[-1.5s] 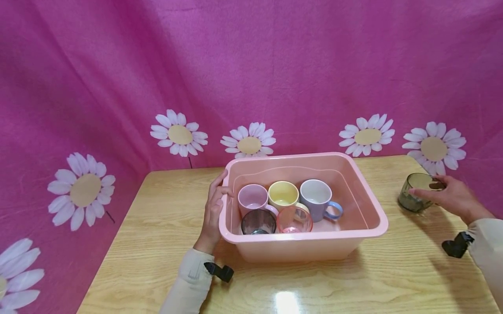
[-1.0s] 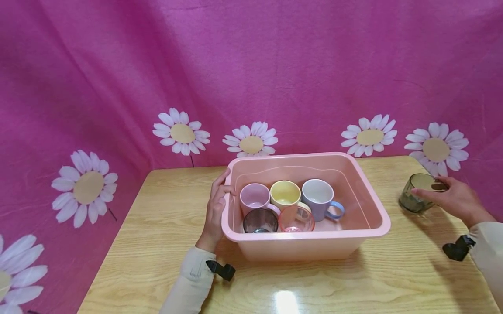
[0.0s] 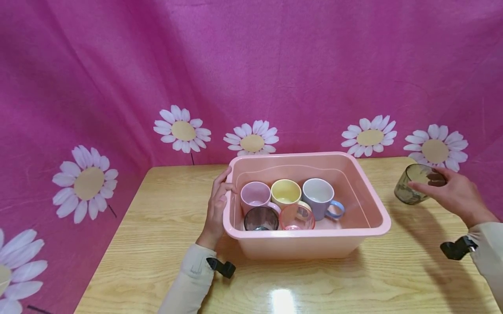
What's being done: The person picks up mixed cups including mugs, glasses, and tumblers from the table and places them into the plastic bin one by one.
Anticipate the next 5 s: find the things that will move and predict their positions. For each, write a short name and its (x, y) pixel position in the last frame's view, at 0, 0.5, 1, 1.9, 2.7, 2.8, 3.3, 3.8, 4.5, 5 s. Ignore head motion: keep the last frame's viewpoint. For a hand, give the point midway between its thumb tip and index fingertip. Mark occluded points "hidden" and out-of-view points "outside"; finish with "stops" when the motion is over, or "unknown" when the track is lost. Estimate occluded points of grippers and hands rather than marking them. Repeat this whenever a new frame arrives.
smoky gray transparent tumbler: (415, 183) (414, 176) (415, 172) (412, 164) (400, 157) (399, 156) (387, 156) (371, 163) (350, 179) (345, 186)
right hand: (416, 175) (414, 170) (415, 166) (412, 156) (403, 154) (402, 153) (389, 155) (375, 159) (350, 176) (343, 183)

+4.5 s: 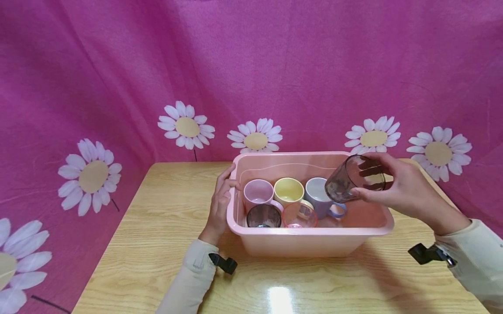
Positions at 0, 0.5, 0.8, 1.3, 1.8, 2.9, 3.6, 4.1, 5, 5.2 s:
smoky gray transparent tumbler: (354, 179) (349, 186) (347, 191) (343, 198) (340, 202) (336, 206) (333, 209) (332, 210) stops
right hand: (354, 176) (347, 183) (344, 188) (338, 195) (335, 199) (329, 205) (327, 207) stops

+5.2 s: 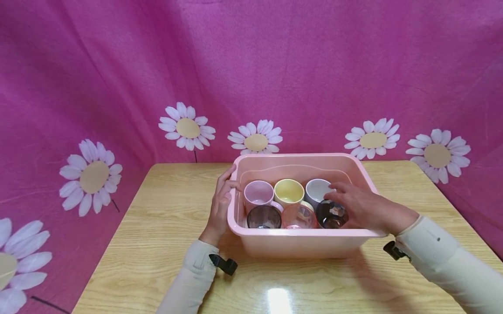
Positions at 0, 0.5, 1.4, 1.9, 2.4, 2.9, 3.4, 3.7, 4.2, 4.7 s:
right hand: (328, 211) (326, 213) (326, 209) (325, 210) (324, 212) (323, 214) (318, 209) (318, 206) (318, 199) (317, 192)

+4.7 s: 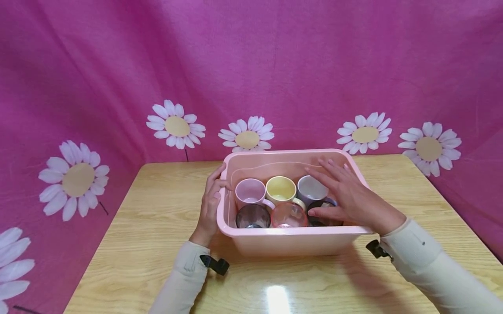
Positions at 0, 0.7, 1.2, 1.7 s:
right hand: (308, 189) (316, 177) (322, 174) (324, 169)

